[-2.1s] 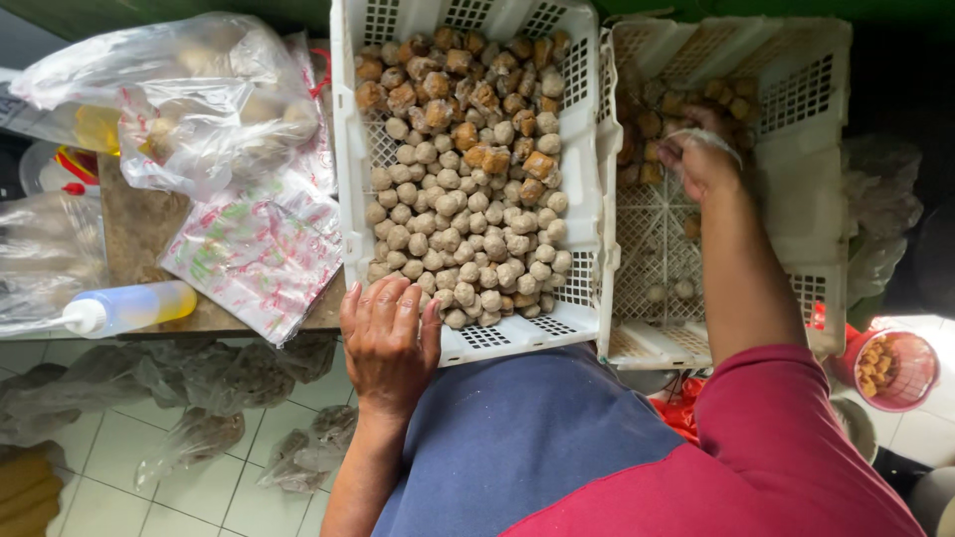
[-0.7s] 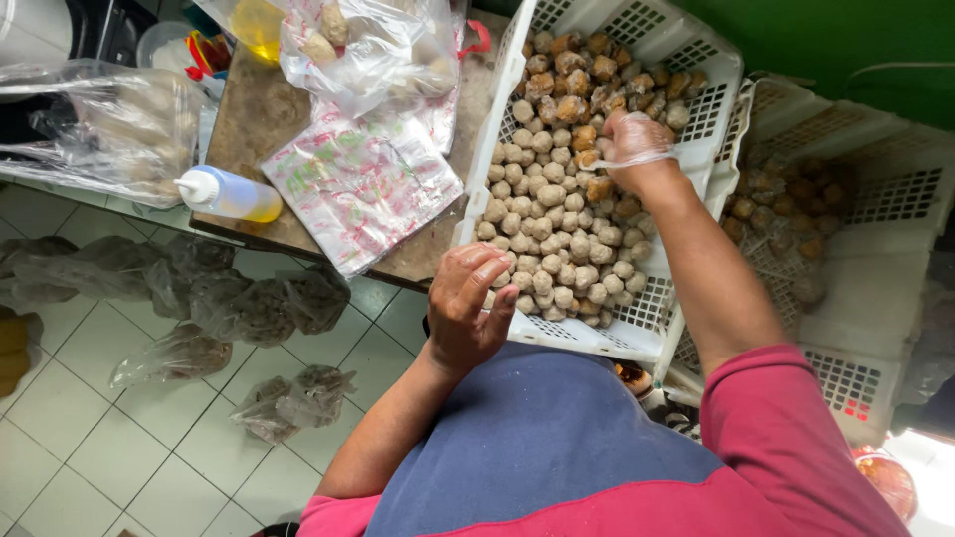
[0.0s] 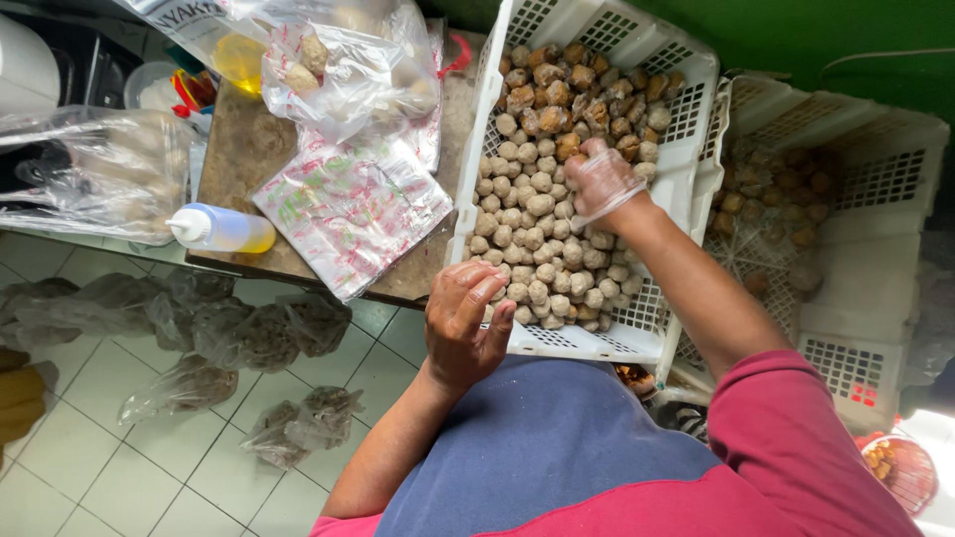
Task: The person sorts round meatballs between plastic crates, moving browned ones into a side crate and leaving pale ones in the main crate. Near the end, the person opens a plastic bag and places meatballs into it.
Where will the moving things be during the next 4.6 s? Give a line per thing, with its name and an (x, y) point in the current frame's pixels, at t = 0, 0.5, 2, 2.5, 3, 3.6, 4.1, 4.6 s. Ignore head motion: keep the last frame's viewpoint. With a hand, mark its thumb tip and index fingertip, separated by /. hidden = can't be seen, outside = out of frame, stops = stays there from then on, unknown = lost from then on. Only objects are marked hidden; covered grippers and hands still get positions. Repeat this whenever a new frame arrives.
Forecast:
handful of browned meatballs: (586, 167) (585, 143) (719, 166) hidden hidden hidden hidden hidden
handful of browned meatballs: hidden hidden (605, 173) (603, 172) (768, 164) hidden hidden hidden
handful of browned meatballs: hidden hidden hidden hidden (643, 77) (648, 89) (822, 152) (814, 168)
left hand: (515, 299)/(505, 277) (520, 289)/(512, 273) (527, 299)/(516, 280) (533, 298)/(521, 280) (531, 292)/(517, 276) (524, 293)/(515, 275) (530, 293)/(521, 275) (533, 287)/(522, 272)
right hand: (585, 188)/(569, 174) (577, 156)/(569, 146) (691, 164)/(702, 160) (605, 187)/(595, 174) (755, 177)/(775, 154) (598, 131)/(601, 98) (757, 125)/(754, 112) (723, 169)/(753, 142)

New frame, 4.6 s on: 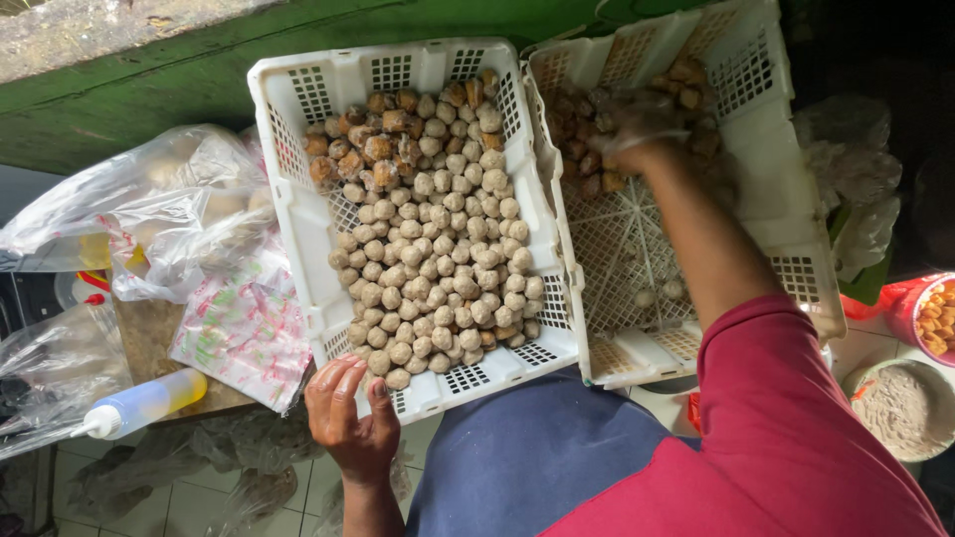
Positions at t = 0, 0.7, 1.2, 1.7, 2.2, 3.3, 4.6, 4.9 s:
handful of browned meatballs: hidden (346, 160) (343, 147) (435, 167) hidden hidden hidden hidden
left hand: (377, 375)/(363, 363) (380, 377)/(362, 367) (369, 387)/(348, 377) (367, 389)/(349, 381) (372, 383)/(356, 372) (345, 403)/(332, 393) stops
right hand: (580, 137)/(599, 96) (541, 104)/(550, 63) (387, 181)/(364, 146) (486, 124)/(477, 124) (519, 157)/(515, 150) (433, 168)/(398, 150) (408, 149)/(374, 114) (385, 158)/(370, 120)

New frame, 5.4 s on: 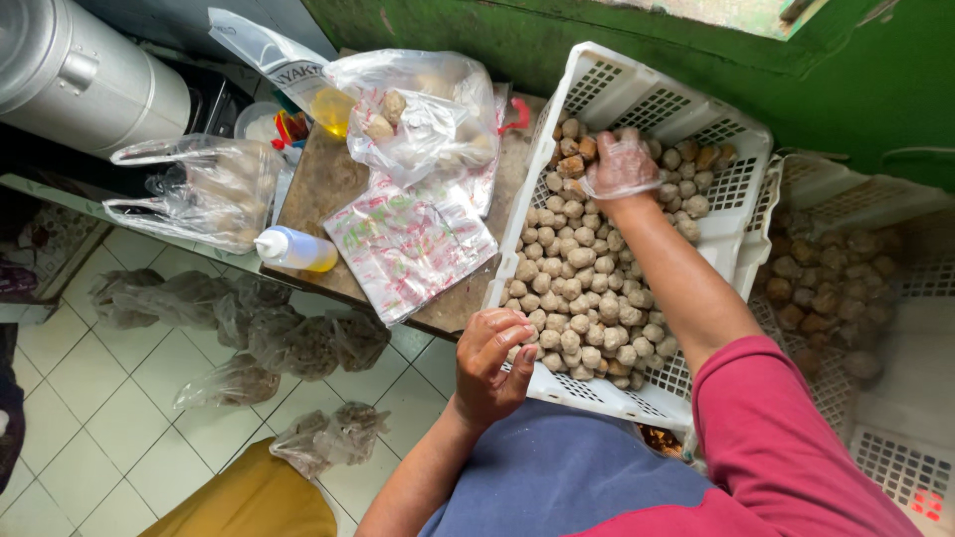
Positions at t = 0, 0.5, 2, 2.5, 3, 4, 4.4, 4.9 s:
handful of browned meatballs: (615, 149) (832, 246) hidden hidden hidden hidden hidden hidden
handful of browned meatballs: hidden (705, 156) (819, 218) hidden hidden hidden hidden hidden
handful of browned meatballs: hidden (589, 168) (589, 168) (589, 168) (567, 154) hidden hidden hidden
handful of browned meatballs: hidden hidden hidden hidden hidden (564, 173) (554, 170) (561, 149)
right hand: (595, 167)/(604, 145) (893, 221)/(844, 201) (816, 181)/(831, 168) (632, 209)/(630, 193) (558, 175)/(561, 129) (684, 204)/(681, 198) (573, 187)/(566, 161) (554, 164)/(555, 133)

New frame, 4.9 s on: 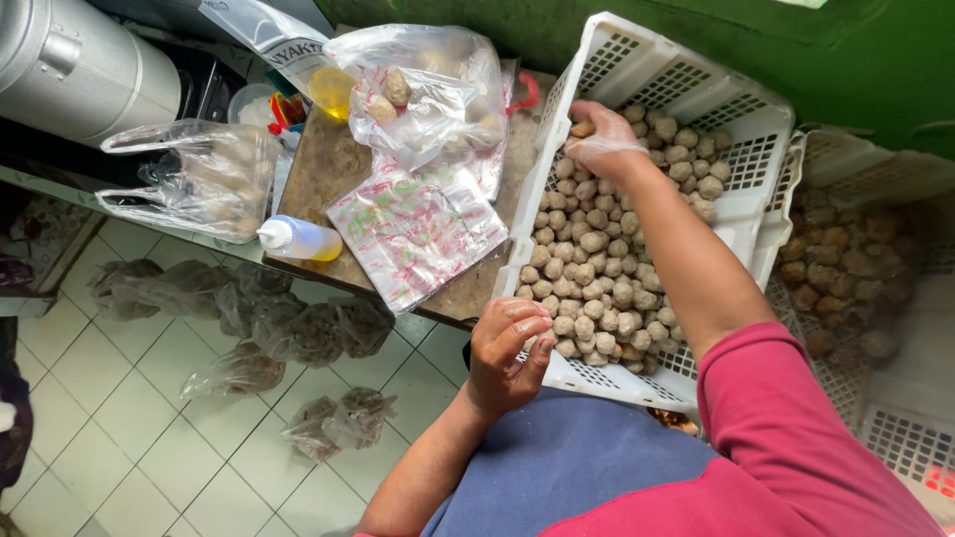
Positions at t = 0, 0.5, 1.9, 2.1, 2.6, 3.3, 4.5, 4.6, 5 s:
handful of browned meatballs: (583, 130) (568, 147) outside outside outside hidden hidden hidden hidden
left hand: (552, 334)/(549, 325) (554, 337)/(548, 328) (554, 323)/(547, 312) (558, 320)/(542, 309) (560, 316)/(544, 305) (521, 338)/(520, 317) (485, 346)/(472, 301) (525, 336)/(506, 284) (546, 306)/(526, 264)
right hand: (566, 145)/(567, 111) (554, 128)/(546, 104) (890, 238)/(917, 226) (881, 239)/(898, 224) (877, 241)/(905, 213) (797, 322)/(813, 284) (648, 365)/(634, 336) (632, 364)/(624, 330) (599, 367)/(589, 327)

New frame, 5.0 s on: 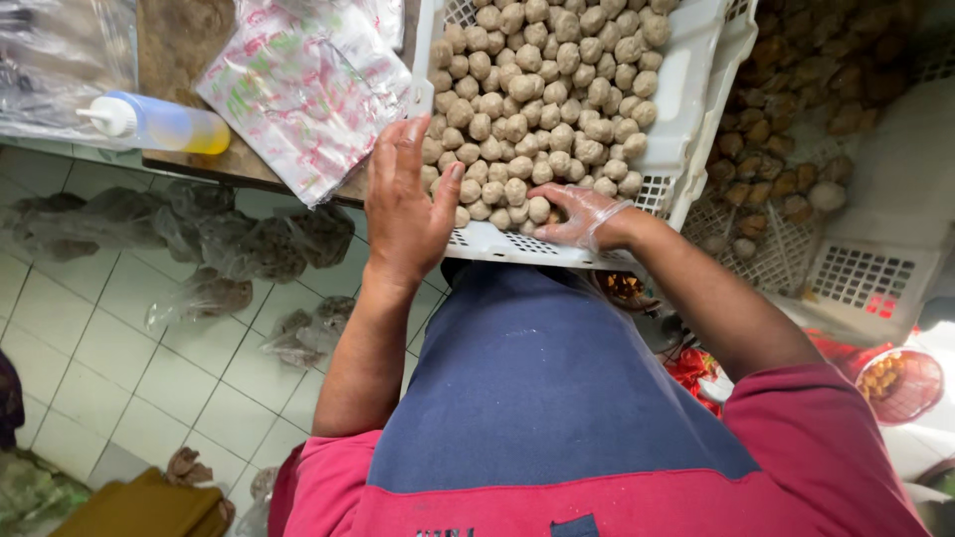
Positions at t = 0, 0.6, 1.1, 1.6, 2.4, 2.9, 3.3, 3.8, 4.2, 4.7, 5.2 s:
pair of browned meatballs: (555, 215) (746, 213) (807, 247) hidden hidden hidden hidden hidden hidden hidden hidden
browned meatball: hidden (544, 183) (544, 183) (544, 183) (635, 171) hidden hidden hidden hidden hidden hidden
right hand: (539, 236)/(529, 194) (807, 188)/(756, 179) (878, 233)/(837, 219) (646, 164)/(649, 154) (630, 189)/(621, 167) (508, 217)/(478, 198) (490, 110)/(459, 85) (538, 204)/(526, 114) (478, 108)/(526, 78) (570, 168)/(604, 143) (494, 68)/(495, 90)

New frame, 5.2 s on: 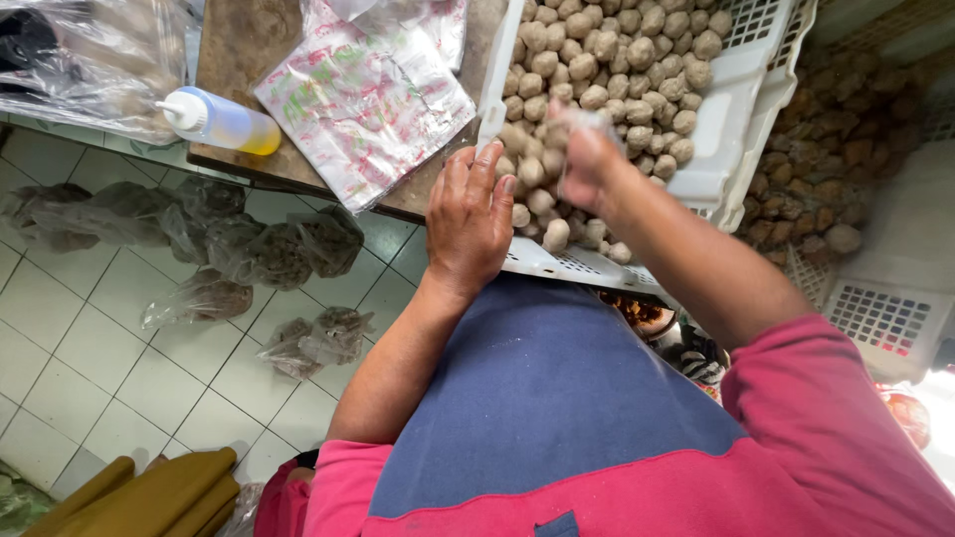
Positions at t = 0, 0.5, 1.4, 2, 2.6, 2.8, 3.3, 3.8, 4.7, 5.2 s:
squeeze bottle of yellow oil: (221, 122) (221, 122) (221, 122) (214, 126) (394, 140) (527, 109) (512, 56) outside (288, 182) (203, 116)
left hand: (509, 179)/(499, 143) (506, 177)/(497, 143) (495, 186)/(475, 146) (243, 133)/(140, 130) (400, 156)/(363, 96) (520, 78)/(526, 67) (536, 38)/(534, 20) outside (340, 170)/(273, 147) (234, 79)/(156, 81)
right hand: (551, 95)/(543, 116) (571, 243)/(583, 207) (529, 172)/(523, 113) (659, 207)/(666, 201) (689, 219)/(707, 206) (685, 224)/(704, 208) (653, 244)/(665, 225) (668, 241)/(680, 224) (585, 53)/outside (551, 228)/(540, 176)

